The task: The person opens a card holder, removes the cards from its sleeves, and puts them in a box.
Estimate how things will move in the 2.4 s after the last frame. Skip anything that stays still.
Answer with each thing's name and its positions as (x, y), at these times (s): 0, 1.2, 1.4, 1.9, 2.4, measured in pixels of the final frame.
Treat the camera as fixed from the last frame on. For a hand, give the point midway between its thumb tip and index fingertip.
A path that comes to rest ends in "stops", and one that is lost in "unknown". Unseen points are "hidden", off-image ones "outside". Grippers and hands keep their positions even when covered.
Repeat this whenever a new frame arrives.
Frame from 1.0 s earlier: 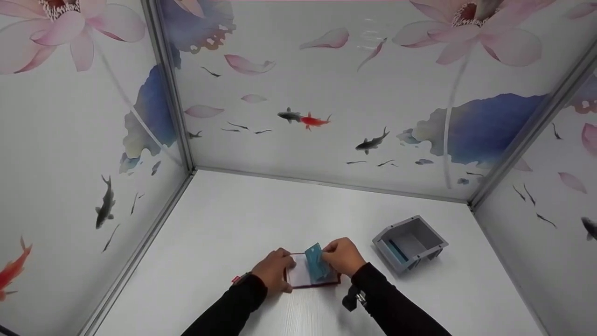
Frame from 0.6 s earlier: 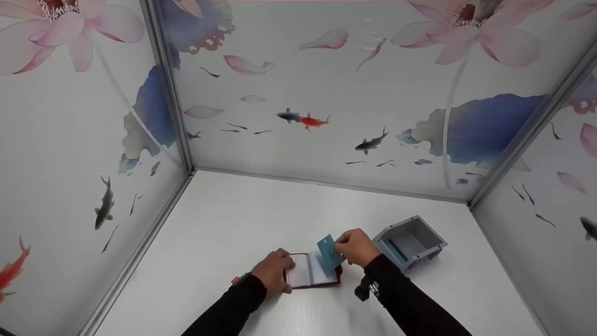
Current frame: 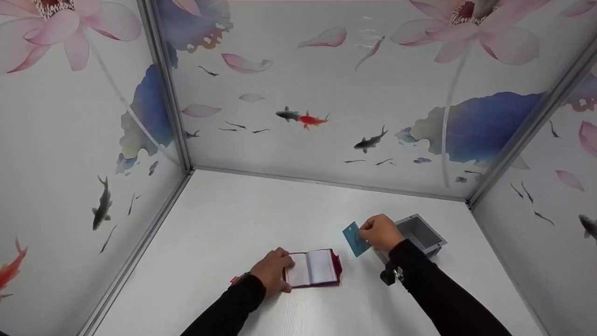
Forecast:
teal card: (356, 239) (408, 232) (406, 237) (397, 244) (395, 243)
right hand: (364, 235) (422, 230) (421, 233) (405, 243) (405, 242)

